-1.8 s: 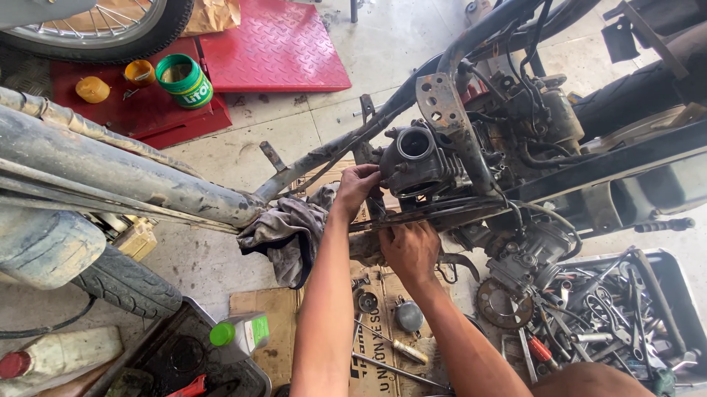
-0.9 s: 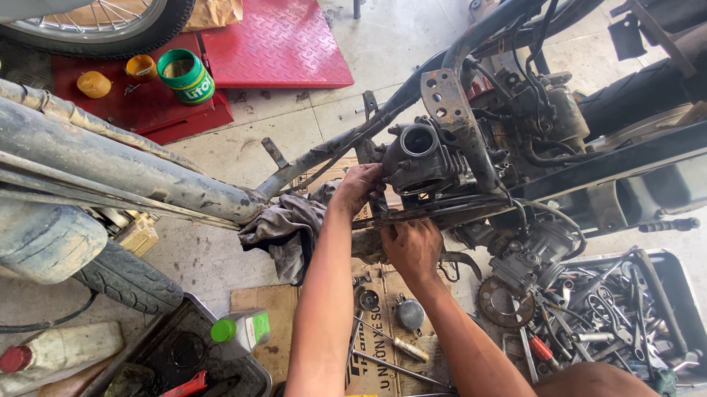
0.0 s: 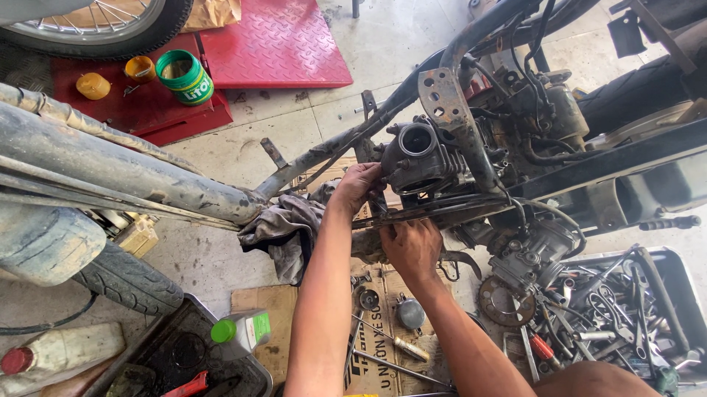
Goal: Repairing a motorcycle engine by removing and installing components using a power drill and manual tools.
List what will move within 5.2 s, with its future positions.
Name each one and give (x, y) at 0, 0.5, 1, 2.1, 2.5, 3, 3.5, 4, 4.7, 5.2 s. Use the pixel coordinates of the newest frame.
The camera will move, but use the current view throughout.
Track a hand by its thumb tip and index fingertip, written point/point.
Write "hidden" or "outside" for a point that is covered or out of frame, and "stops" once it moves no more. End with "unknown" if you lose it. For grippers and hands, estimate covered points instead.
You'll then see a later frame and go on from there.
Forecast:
right hand: (385, 225)/(391, 225) (386, 226)/(392, 225) (386, 223)/(392, 222) (394, 224)/(396, 221) (393, 224)/(396, 219) (391, 223)/(395, 215) (400, 221)/(395, 201) (398, 223)/(395, 206) (394, 222)/(392, 211) (384, 222)/(393, 213)

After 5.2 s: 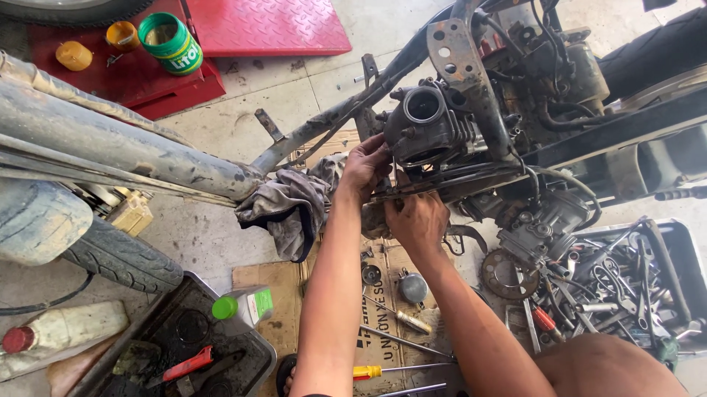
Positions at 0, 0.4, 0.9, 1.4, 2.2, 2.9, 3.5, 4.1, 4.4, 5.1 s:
left hand: (389, 144)/(386, 135) (393, 141)/(390, 133) (395, 154)/(392, 131) (402, 186)/(400, 154) (390, 177)/(390, 166) (400, 170)/(391, 149) (392, 157)/(386, 133) (392, 155)/(394, 137) (393, 159)/(393, 138) (400, 175)/(391, 132)
right hand: (386, 194)/(395, 185) (390, 196)/(397, 177) (391, 196)/(397, 178) (401, 191)/(402, 177) (407, 196)/(404, 182) (404, 196)/(407, 189) (400, 197)/(407, 198) (397, 195)/(403, 199) (392, 199)/(403, 196) (413, 189)/(411, 196)

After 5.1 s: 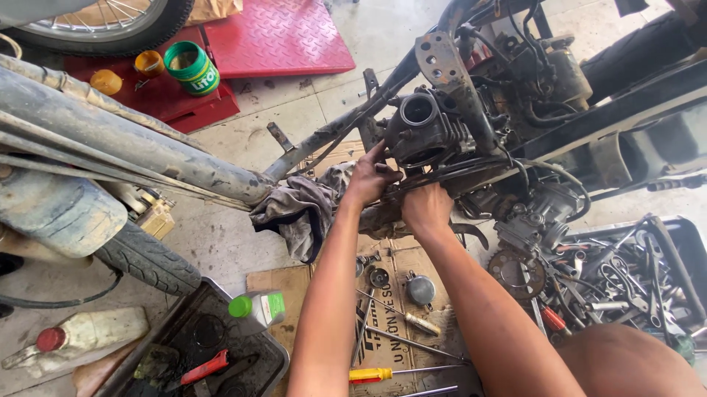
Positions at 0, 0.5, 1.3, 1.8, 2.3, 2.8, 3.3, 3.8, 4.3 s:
left hand: (402, 178)/(392, 139) (393, 159)/(398, 137) (391, 162)/(392, 137) (395, 156)/(392, 143) (396, 153)/(397, 142) (389, 154)/(389, 150) (384, 162)/(387, 142) (393, 158)/(401, 143) (393, 155)/(404, 141)
right hand: (414, 191)/(413, 198) (413, 186)/(408, 196) (401, 183)/(398, 190) (398, 203)/(403, 212) (403, 205)/(405, 205) (399, 199)/(406, 203) (398, 186)/(394, 202) (405, 171)/(399, 181) (395, 175)/(398, 167)

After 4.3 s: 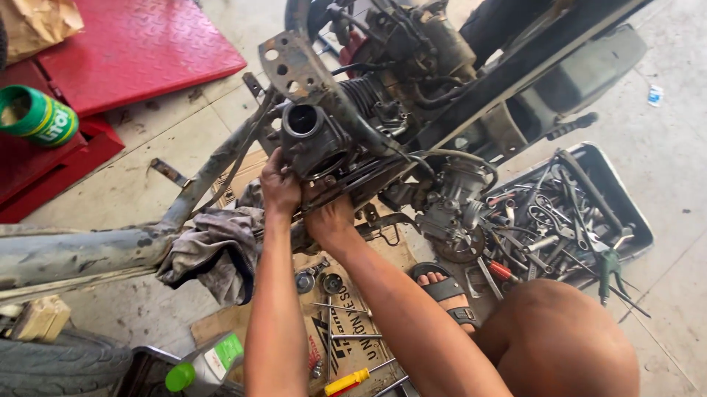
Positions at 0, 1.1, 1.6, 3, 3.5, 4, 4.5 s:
right hand: (302, 187)/(304, 177) (309, 195)/(314, 198) (308, 199)/(314, 197) (293, 206)/(301, 205) (299, 210)/(304, 205) (293, 207)/(301, 205) (293, 207)/(303, 204)

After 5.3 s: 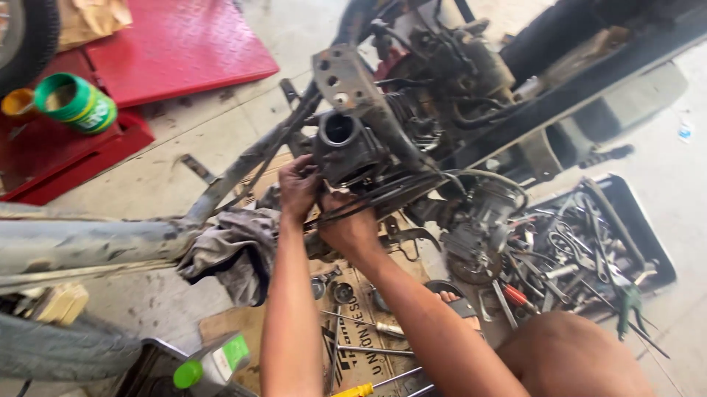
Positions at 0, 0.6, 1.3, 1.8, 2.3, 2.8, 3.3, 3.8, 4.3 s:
left hand: (325, 173)/(324, 155) (310, 172)/(312, 166) (300, 197)/(297, 199) (309, 209)/(300, 214) (308, 209)/(296, 207) (335, 208)/(334, 204) (313, 177)/(305, 162) (312, 165)/(309, 156) (314, 164)/(312, 156)

